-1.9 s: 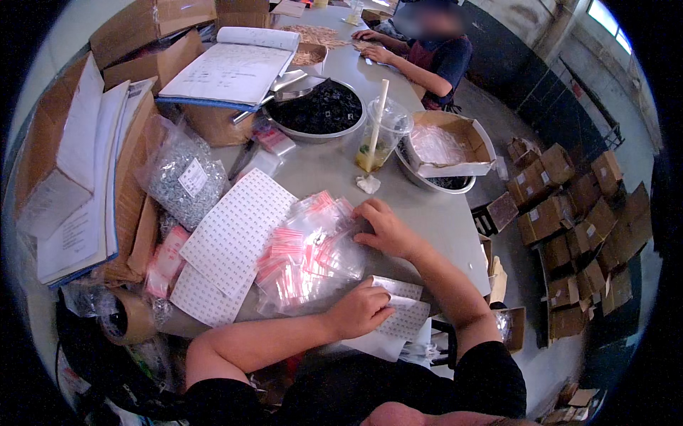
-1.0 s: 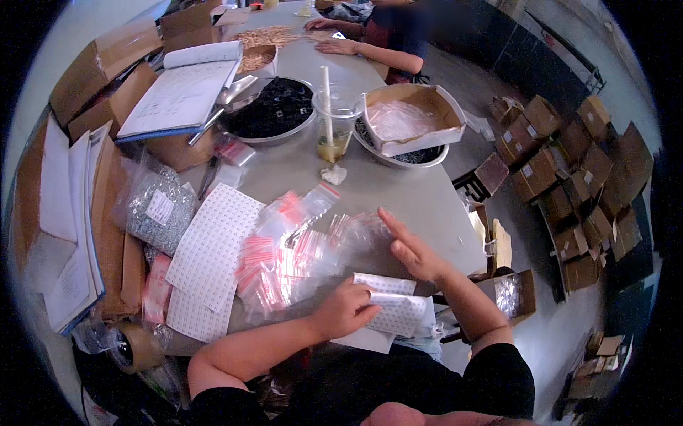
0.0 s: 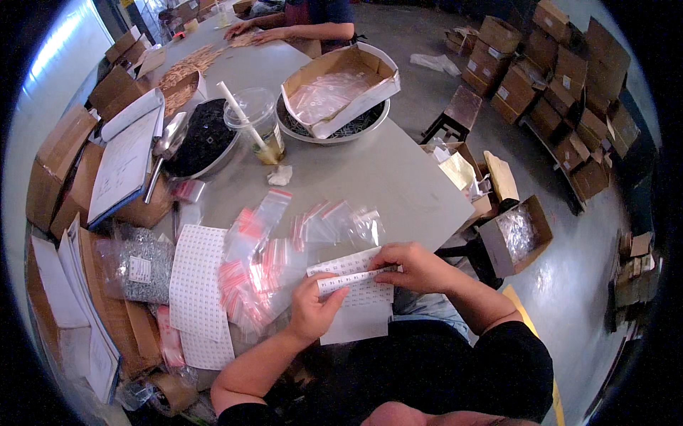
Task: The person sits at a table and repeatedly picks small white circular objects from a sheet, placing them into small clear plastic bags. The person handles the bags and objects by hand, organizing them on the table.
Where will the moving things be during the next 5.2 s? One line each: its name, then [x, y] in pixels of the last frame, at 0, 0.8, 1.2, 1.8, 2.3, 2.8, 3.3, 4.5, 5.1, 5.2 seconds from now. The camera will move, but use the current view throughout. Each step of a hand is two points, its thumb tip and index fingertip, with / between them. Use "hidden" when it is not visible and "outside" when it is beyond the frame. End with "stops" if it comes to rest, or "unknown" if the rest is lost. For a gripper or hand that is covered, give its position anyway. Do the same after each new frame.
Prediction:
white sheet of small round stickers: [354, 295] [354, 299] [353, 299] [355, 300] [355, 298] [354, 292] [367, 301] stops
small clear zip bag: [367, 228] hidden hidden [391, 236] [392, 241] stops
right hand: [378, 283]/[373, 270] [375, 271]/[373, 261] [383, 274]/[380, 265] [400, 226]/[397, 217] [360, 220]/[359, 210] [371, 263]/[363, 243] [384, 282]/[380, 264] [389, 278]/[384, 270] [398, 232]/[390, 220] [398, 230]/[391, 218]

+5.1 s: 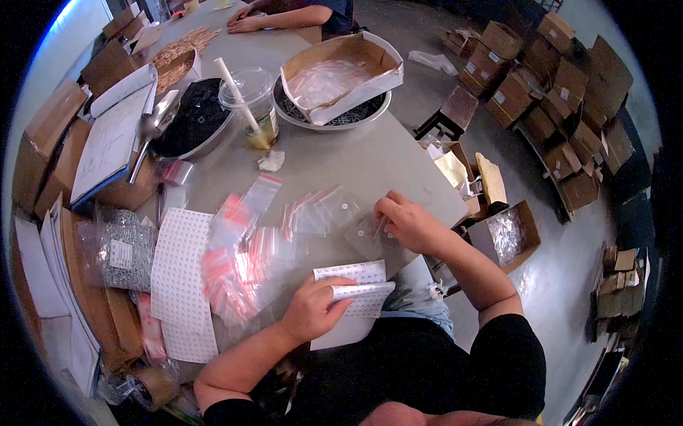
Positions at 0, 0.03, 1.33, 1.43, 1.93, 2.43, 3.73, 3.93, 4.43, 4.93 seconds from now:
white sheet of small round stickers: [354, 301] [354, 301] [355, 300] [355, 299] [355, 299] [351, 297] [342, 292] stops
small clear zip bag: [390, 236] [390, 236] [390, 236] [390, 236] [373, 235] [323, 112] hidden hidden hidden hidden
small clear zip bag: [361, 234] [361, 234] [361, 234] [361, 234] [364, 237] [331, 110] hidden hidden hidden hidden
small clear zip bag: [339, 207] [339, 207] [343, 197] [346, 195] [375, 229] [339, 105] hidden hidden hidden hidden
left hand: [348, 301]/[347, 292] [349, 301]/[347, 292] [355, 299]/[350, 292] [355, 299]/[349, 292] [354, 299]/[350, 291] [349, 293]/[343, 285] [335, 280]/[332, 274] [339, 280]/[333, 276] stops
right hand: [389, 227]/[382, 214] [389, 225]/[383, 212] [357, 199]/[357, 188] [367, 203]/[367, 192] [386, 233]/[383, 221] [339, 113]/[342, 106] [362, 265]/[358, 260] [346, 214]/[341, 206] [330, 208]/[324, 194] [323, 208]/[325, 197]

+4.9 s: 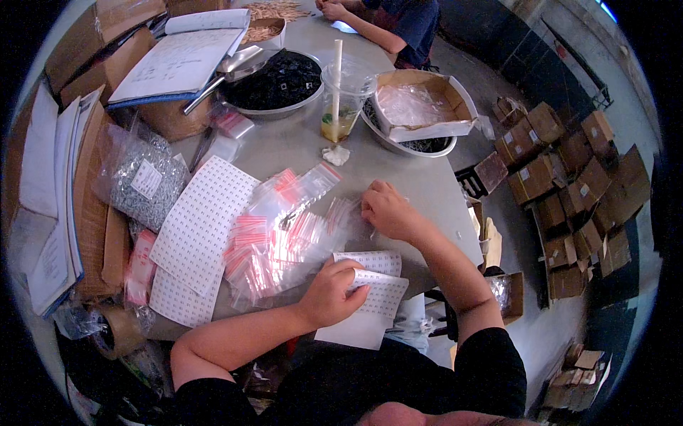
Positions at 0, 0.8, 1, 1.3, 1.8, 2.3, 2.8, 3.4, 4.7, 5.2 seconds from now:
small clear zip bag: [381, 214] [404, 206] [404, 206] [404, 206] [404, 203] [402, 204] [399, 204] hidden hidden hidden
small clear zip bag: [365, 216] [383, 207] [383, 207] [383, 207] [383, 207] [374, 212] [388, 205] hidden hidden hidden
right hand: [363, 216]/[369, 207] [374, 265]/[373, 256] [375, 266]/[376, 259] [393, 230]/[391, 223] [399, 202]/[399, 189] [377, 206]/[379, 201] [394, 218]/[402, 195] [399, 171]/[404, 163] [374, 281]/[373, 276] [374, 206]/[372, 195]

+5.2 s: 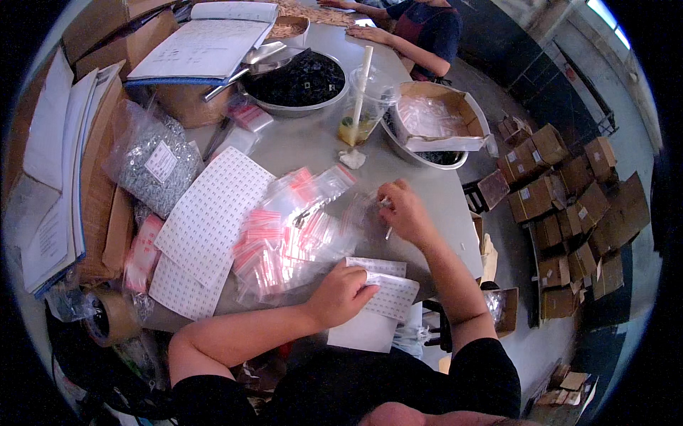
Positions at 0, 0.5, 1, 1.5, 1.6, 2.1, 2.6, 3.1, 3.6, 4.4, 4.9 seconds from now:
small clear zip bag: [379, 217] [391, 206] [404, 192] [404, 192] [404, 192] [404, 192] [402, 192] [396, 189] [412, 196] [415, 200] [402, 200]
small clear zip bag: hidden [368, 210] [383, 193] [385, 195] [385, 195] [385, 195] [385, 195] [385, 195] [388, 202] stops
right hand: [384, 211]/[383, 201] [378, 211]/[380, 198] [387, 211]/[389, 209] [380, 222]/[382, 218] [371, 255]/[367, 247] [369, 271]/[369, 263] [399, 195]/[400, 188] [391, 189]/[396, 177] [390, 212]/[395, 209] [390, 214]/[392, 209] [386, 214]/[400, 202]

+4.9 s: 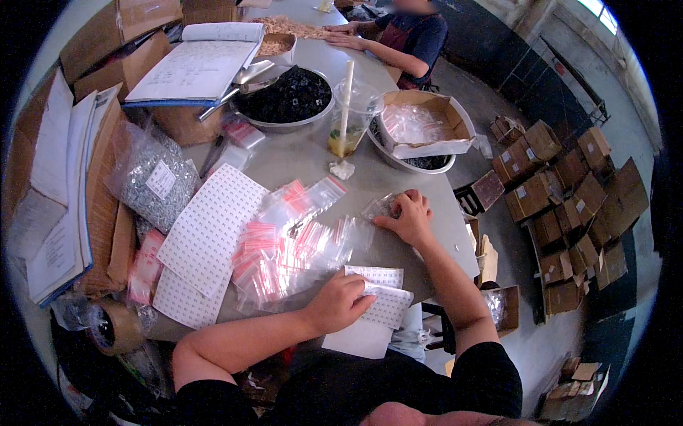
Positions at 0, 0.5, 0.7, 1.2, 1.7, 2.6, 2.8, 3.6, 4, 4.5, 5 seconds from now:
small clear zip bag: [393, 207] [384, 213] [381, 213] [432, 145] hidden hidden hidden hidden hidden hidden hidden
small clear zip bag: [378, 210] [377, 212] [378, 212] [429, 145] hidden hidden hidden hidden hidden hidden hidden
small clear zip bag: hidden hidden hidden [359, 235] [359, 235] [359, 235] [359, 235] [368, 220] [370, 210] [375, 207] [376, 204]
left hand: [372, 298]/[361, 296] [371, 300]/[362, 296] [372, 300]/[363, 295] [371, 299]/[361, 296] [369, 296]/[363, 290] [369, 304]/[362, 298] [371, 312]/[365, 306] stops
right hand: [379, 222]/[392, 209] [381, 232]/[393, 203] [385, 228]/[388, 207] [421, 142]/[426, 136] [382, 247]/[379, 235] [366, 281]/[368, 269] [358, 281]/[359, 269] [372, 228]/[375, 219] [371, 217]/[375, 209] [379, 211]/[384, 204] [374, 204]/[379, 196]

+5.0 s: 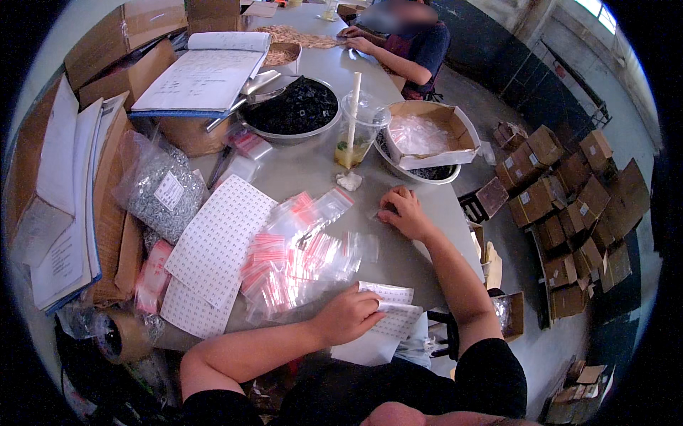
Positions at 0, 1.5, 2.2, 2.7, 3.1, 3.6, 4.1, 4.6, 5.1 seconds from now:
white sheet of small round stickers: [381, 322] [381, 303] [378, 313] [376, 311] [375, 312] [374, 314] [375, 324] stops
small clear zip bag: hidden [363, 248] [363, 248] [363, 248] [363, 248] [363, 248] [354, 246] [382, 242] [391, 230]
left hand: [382, 317]/[372, 313] [372, 305]/[371, 295] [365, 310]/[366, 300] [364, 306]/[365, 300] [365, 307]/[366, 301] [367, 307]/[368, 301] [379, 320]/[374, 312] stops
right hand: [382, 214]/[386, 206] [395, 324]/[398, 289] [400, 314]/[405, 300] [404, 306]/[405, 298] [403, 303]/[406, 296] [408, 309]/[407, 300] [367, 249]/[362, 238] [385, 238]/[386, 225] [348, 248]/[351, 242]

